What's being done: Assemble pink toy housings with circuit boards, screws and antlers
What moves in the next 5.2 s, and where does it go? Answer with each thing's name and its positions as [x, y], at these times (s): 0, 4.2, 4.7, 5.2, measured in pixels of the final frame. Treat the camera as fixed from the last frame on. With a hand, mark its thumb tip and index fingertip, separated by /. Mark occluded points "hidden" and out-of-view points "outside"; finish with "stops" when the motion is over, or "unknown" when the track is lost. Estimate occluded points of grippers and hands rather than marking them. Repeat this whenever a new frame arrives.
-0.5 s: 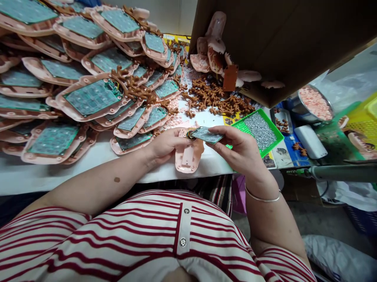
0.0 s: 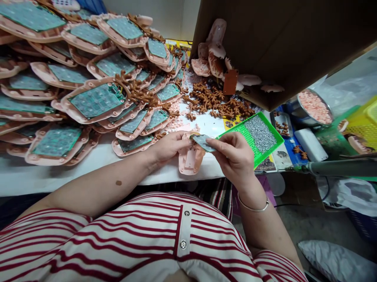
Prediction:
green and brown circuit board: [204, 143] [206, 150] [219, 144] [220, 135]
left hand: [200, 142]/[198, 143] [196, 135]/[199, 134] [199, 134]/[200, 136] [204, 141]/[203, 150]
right hand: [213, 147]/[203, 139] [227, 188]/[239, 157] [223, 150]/[222, 144] [220, 131]/[223, 128]

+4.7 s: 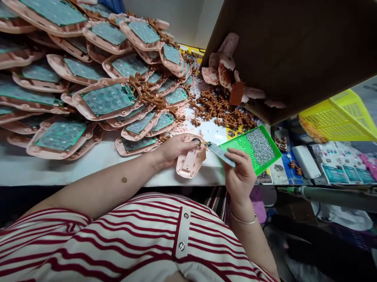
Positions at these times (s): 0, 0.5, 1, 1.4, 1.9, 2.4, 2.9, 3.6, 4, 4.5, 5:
pink toy housing: [190, 159] [192, 166] [193, 166] [191, 161] [192, 160] [193, 159] [193, 160] [194, 160] [192, 163] [192, 164] [192, 160]
green and brown circuit board: [221, 154] [223, 146] [220, 147] [197, 160] [197, 160] [196, 160] [197, 160] [197, 161] [194, 164] [194, 166] [194, 161]
left hand: [204, 143]/[204, 144] [208, 151]/[205, 158] [208, 159]/[205, 157] [204, 152]/[205, 148] [201, 153]/[205, 145] [202, 154]/[205, 146] [202, 152]/[204, 147] [202, 154]/[202, 153] [203, 158]/[203, 154] [204, 161]/[201, 157] [201, 151]/[191, 152]
right hand: [224, 160]/[225, 155] [225, 142]/[227, 140] [221, 146]/[224, 140] [197, 171]/[195, 165] [195, 172]/[193, 165] [197, 173]/[192, 166] [198, 174]/[193, 165] [195, 176]/[191, 166] [207, 161]/[207, 150] [203, 149]/[201, 151] [187, 174]/[198, 147]

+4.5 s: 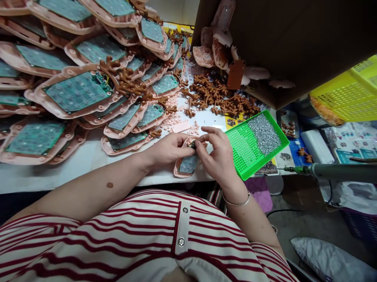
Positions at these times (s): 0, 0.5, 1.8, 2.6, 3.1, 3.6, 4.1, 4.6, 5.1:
pink toy housing: [186, 159] [186, 154] [184, 150] [185, 151] [191, 167] [211, 174] [210, 172] stops
green and brown circuit board: [189, 161] [188, 155] [186, 149] [186, 149] [191, 166] [211, 174] [210, 173] stops
electric screwdriver: [345, 172] [345, 172] [345, 172] [345, 172] [345, 172] [375, 187] [344, 167] [352, 189] [333, 181]
left hand: [199, 155]/[197, 151] [195, 143]/[185, 146] [193, 150]/[199, 138] [195, 155]/[198, 140] [201, 171]/[204, 155] [224, 179]/[221, 161] [221, 177]/[220, 160] stops
right hand: [198, 141]/[197, 143] [182, 170]/[191, 139] [188, 156]/[192, 136] [186, 159]/[193, 138] unknown

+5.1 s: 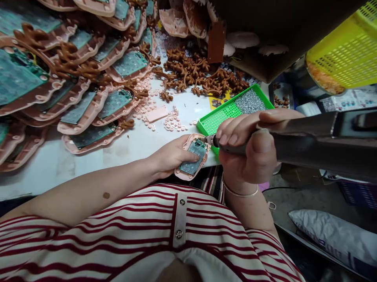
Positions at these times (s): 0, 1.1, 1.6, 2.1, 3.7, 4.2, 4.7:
pink toy housing: [192, 157] [191, 157] [192, 157] [192, 156] [185, 144] [181, 147] [159, 140]
green and brown circuit board: [193, 157] [193, 157] [193, 157] [192, 156] [186, 143] [181, 146] [161, 138]
electric screwdriver: [306, 142] [309, 138] [327, 142] [353, 142] hidden [373, 211] hidden
left hand: [203, 160]/[205, 142] [204, 161]/[205, 143] [204, 160]/[204, 145] [204, 158]/[202, 144] [195, 145]/[195, 129] [189, 147]/[191, 132] [168, 138]/[175, 124]
right hand: [254, 140]/[253, 114] [234, 128]/[222, 113] [277, 136]/[279, 111] [272, 126]/[277, 117] unknown

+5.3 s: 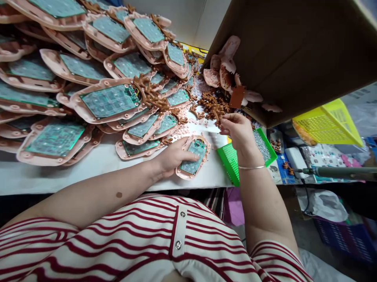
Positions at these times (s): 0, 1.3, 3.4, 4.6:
pink toy housing: [193, 157] [193, 174] [74, 71] [74, 71]
green and brown circuit board: [193, 157] [193, 173] [78, 68] [78, 68]
brown toy antlers: [221, 123] [206, 154] [121, 58] [121, 58]
left hand: [203, 159]/[202, 146] [203, 181]/[208, 171] [262, 215]/[265, 213] [218, 157]/[227, 158]
right hand: [222, 120]/[223, 119] [213, 152]/[208, 142] [245, 80]/[248, 79] [244, 87]/[245, 83]

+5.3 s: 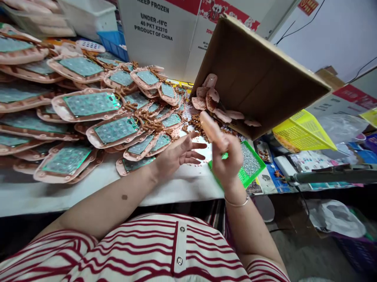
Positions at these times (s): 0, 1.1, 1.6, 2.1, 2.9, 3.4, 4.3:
pink toy housing: [213, 131] [192, 146] [188, 157] [179, 162] [185, 152] [179, 147] [175, 157]
circuit board with wired speaker: hidden [200, 157] [196, 155] [193, 159] [189, 164] [188, 158] [192, 177]
left hand: [194, 137]/[203, 135] [195, 166]/[204, 142] unknown
right hand: [216, 143]/[214, 133] [200, 167]/[209, 147] [198, 159]/[197, 146] [187, 164]/[185, 153] [189, 169]/[189, 163] [185, 163]/[187, 159] [193, 161]/[201, 153]

